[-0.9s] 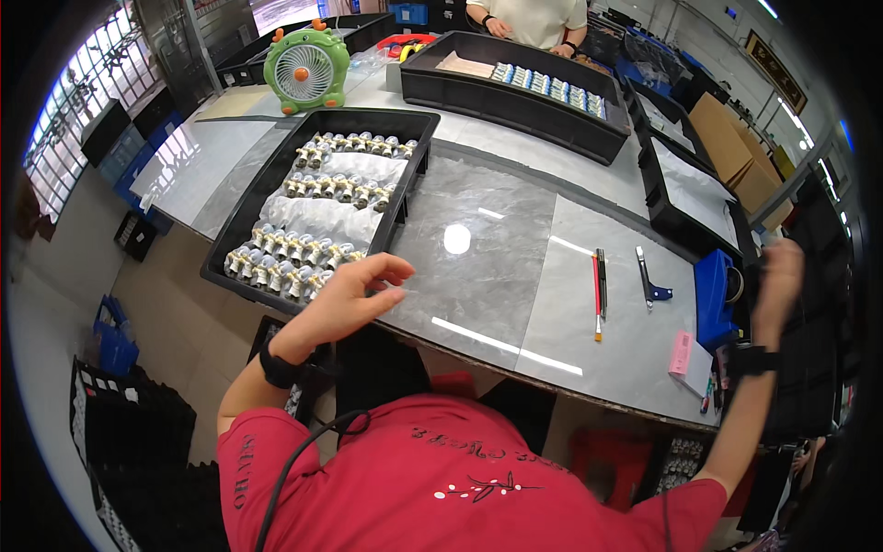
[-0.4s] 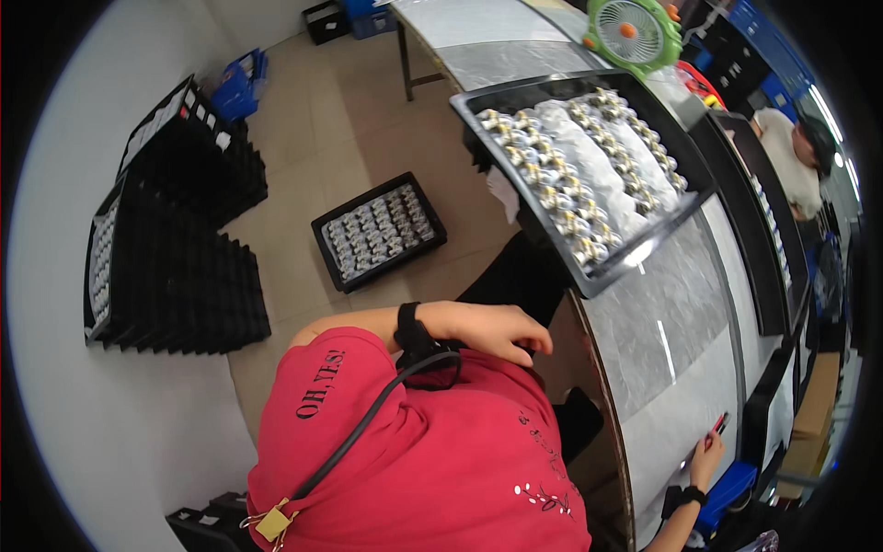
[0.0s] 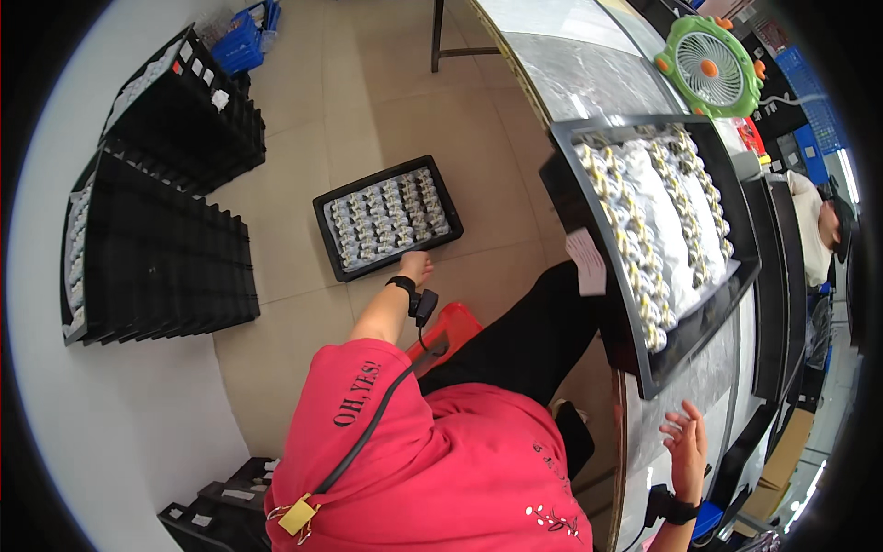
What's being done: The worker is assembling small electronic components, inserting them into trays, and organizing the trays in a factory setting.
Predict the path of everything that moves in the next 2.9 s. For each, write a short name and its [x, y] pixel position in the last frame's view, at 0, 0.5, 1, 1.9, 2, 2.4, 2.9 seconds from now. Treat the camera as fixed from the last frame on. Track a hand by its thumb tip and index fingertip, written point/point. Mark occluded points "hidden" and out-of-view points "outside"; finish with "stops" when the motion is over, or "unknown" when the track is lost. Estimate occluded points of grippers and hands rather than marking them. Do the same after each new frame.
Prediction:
black tray filled with rows of metal components: [388, 217] [388, 217] [390, 229] [359, 222] [401, 227] [390, 244] [442, 268]
left hand: [431, 253]/[432, 256] [404, 264]/[403, 271] [405, 267]/[407, 268] [381, 259]/[372, 258] [406, 258]/[405, 259] [383, 275]/[385, 276] [425, 349]/[424, 337]
right hand: [692, 421]/[685, 403] [708, 348]/[698, 353] [729, 339]/[715, 335] [709, 337]/[695, 330] [711, 308]/[696, 301] [705, 267]/[689, 252] [579, 293]/[561, 268]

